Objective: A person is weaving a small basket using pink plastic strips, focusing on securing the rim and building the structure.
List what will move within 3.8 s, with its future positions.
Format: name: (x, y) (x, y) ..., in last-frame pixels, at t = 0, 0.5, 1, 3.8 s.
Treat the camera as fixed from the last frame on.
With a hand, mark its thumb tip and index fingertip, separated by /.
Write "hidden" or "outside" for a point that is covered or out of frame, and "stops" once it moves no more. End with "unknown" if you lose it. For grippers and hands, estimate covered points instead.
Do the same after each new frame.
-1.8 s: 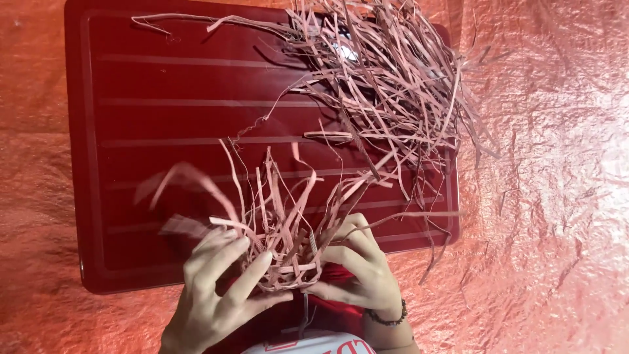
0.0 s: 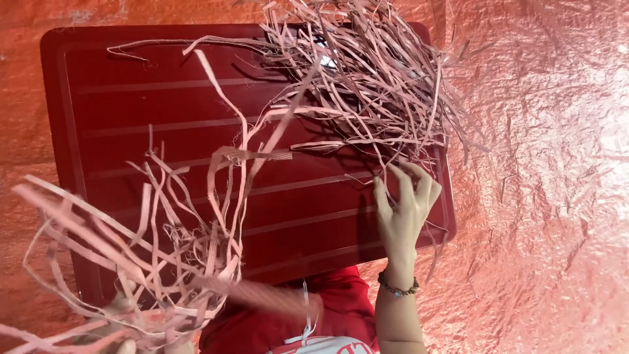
small pink woven basket: hidden hidden (153, 288) (258, 228)
thin dark pink strip: hidden (324, 90) (505, 69) hidden
right hand: (376, 178)/(388, 165) (319, 113)/(313, 99) (469, 42)/(464, 21) (358, 131)/(366, 113)

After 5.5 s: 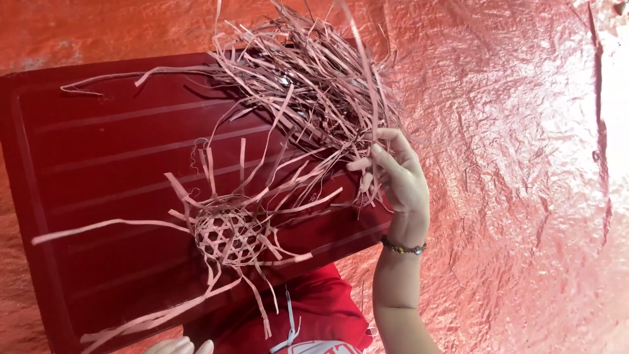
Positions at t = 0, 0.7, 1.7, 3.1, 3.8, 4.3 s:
small pink woven basket: (229, 234) (229, 234) (239, 270) (245, 261) (242, 266) (243, 267)
long pink plastic strip: (368, 79) (477, 176) (340, 271) (306, 233) (302, 228) (321, 230)
right hand: (376, 149)/(373, 135) (478, 202)/(474, 199) (372, 249)/(380, 244) (316, 224)/(318, 216) (310, 221)/(308, 216) (307, 233)/(302, 231)

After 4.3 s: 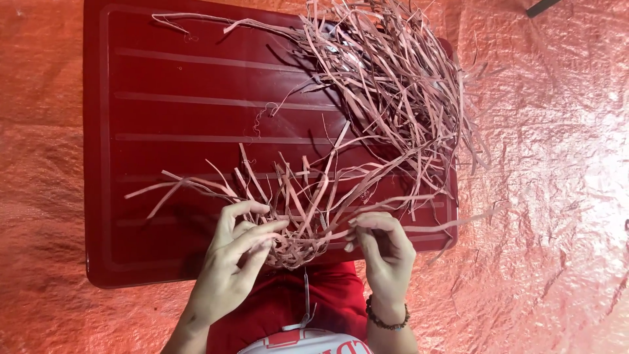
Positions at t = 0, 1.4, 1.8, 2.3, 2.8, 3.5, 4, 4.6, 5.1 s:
small pink woven basket: (293, 243) (300, 245) (301, 243) (304, 239) (306, 237) (307, 245) (306, 238) (309, 247) (315, 247)
long pink plastic strip: (383, 229) (378, 210) (381, 208) (383, 204) (386, 206) (389, 211) (393, 199) stops
left hand: (269, 245)/(284, 227) (284, 244)/(289, 231) (289, 239)/(291, 224) (289, 236)/(287, 219) (305, 254)/(291, 231) (306, 259)/(286, 238) (298, 250)/(286, 238) (293, 252)/(296, 251) (296, 256)/(307, 252)
right hand: (364, 228)/(361, 225) (316, 238)/(306, 235) (323, 242)/(312, 235) (324, 231)/(313, 226) (323, 235)/(319, 228) (333, 239)/(324, 234) (335, 230)/(325, 226) (339, 241)/(329, 240) (331, 249)/(330, 235)

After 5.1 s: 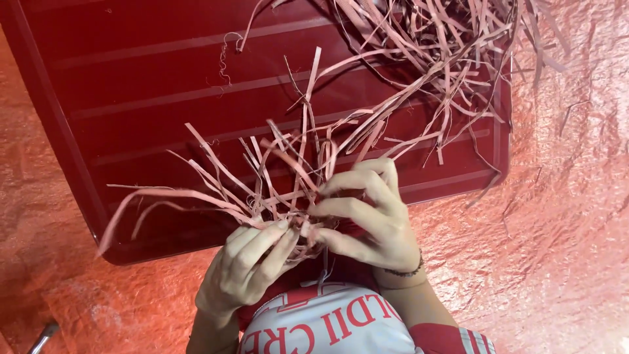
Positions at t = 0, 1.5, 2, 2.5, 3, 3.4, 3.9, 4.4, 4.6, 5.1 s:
small pink woven basket: (293, 234) (298, 233) (293, 231) (274, 243) (260, 233) (253, 239) (258, 237) (244, 244) (241, 245) (244, 230)
long pink plastic strip: (395, 155) (394, 153) (391, 153) (362, 199) (354, 184) (339, 192) (337, 202) (325, 208) (320, 209) (353, 218)
left hand: (286, 234)/(292, 232) (302, 236)/(303, 248) (296, 242)/(296, 251) (270, 273)/(241, 259) (281, 258)/(237, 243) (276, 256)/(250, 247) (278, 240)/(261, 250) (276, 296)/(248, 271) (257, 245)/(241, 221) (260, 242)/(264, 220)
right hand: (314, 234)/(314, 214) (322, 232)/(320, 223) (317, 228)/(312, 213) (390, 291)/(358, 273) (299, 246)/(298, 229) (281, 259)/(278, 241) (287, 258)/(284, 247) (286, 258)/(284, 247) (277, 258)/(272, 249) (282, 228)/(284, 192)

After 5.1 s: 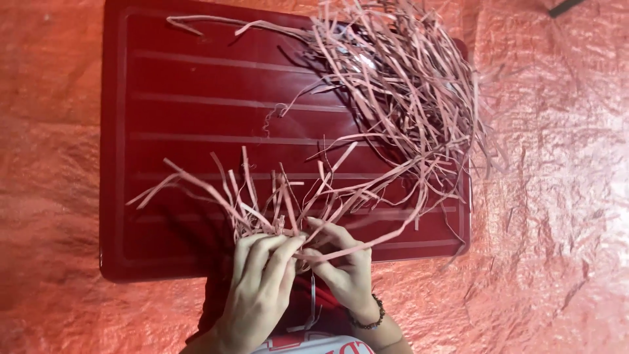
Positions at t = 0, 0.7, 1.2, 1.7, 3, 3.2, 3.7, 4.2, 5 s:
small pink woven basket: (277, 244) (292, 255) (292, 252) (295, 251) (284, 244) (286, 244) (288, 255) (289, 259) (297, 262)
long pink plastic strip: (369, 245) (360, 281) (343, 313) (377, 245) (360, 250) (370, 252) (373, 234) (377, 235) (379, 228)
left hand: (293, 254)/(302, 235) (290, 259)/(303, 258) (283, 255)/(302, 245) (312, 262)/(306, 236) (290, 268)/(279, 229) (304, 272)/(284, 225) (315, 274)/(288, 238) (318, 282)/(284, 247) (296, 255)/(308, 222)
right hand: (306, 250)/(311, 220) (321, 252)/(319, 262) (314, 270)/(317, 277) (318, 249)/(323, 241) (329, 253)/(326, 246) (336, 247)/(328, 239) (317, 252)/(320, 239) (312, 251)/(309, 241) (312, 255)/(306, 252)

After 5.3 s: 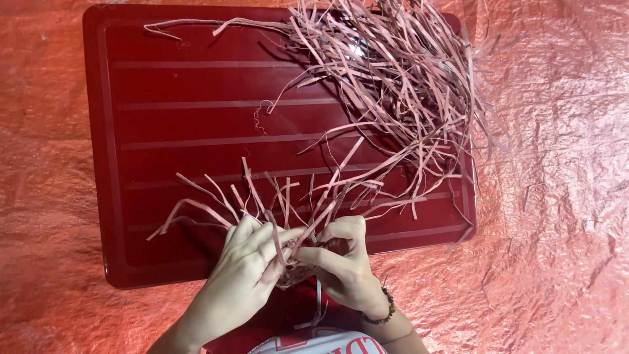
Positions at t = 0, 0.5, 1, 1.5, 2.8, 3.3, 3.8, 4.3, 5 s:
small pink woven basket: (290, 260) (290, 259) (282, 257) (280, 253) (249, 297) (275, 257) (252, 225) (252, 233) (268, 229)
long pink plastic strip: (369, 216) (367, 217) (363, 218) (365, 223) (377, 300) (365, 216) (342, 206) (357, 248) (333, 172)
left hand: (288, 256)/(301, 228) (282, 253)/(288, 252) (273, 270)/(299, 302) (300, 294)/(261, 265) (232, 333)/(217, 326) (275, 272)/(225, 238) (274, 263)/(221, 248) (282, 262)/(260, 239) (294, 250)/(269, 233)
right hand: (303, 253)/(294, 254) (313, 251)/(309, 246) (305, 251)/(303, 241) (303, 245)/(298, 235) (368, 339)/(361, 323) (301, 294)/(323, 245) (277, 247)/(281, 229) (298, 256)/(292, 237) (302, 236)/(302, 226)

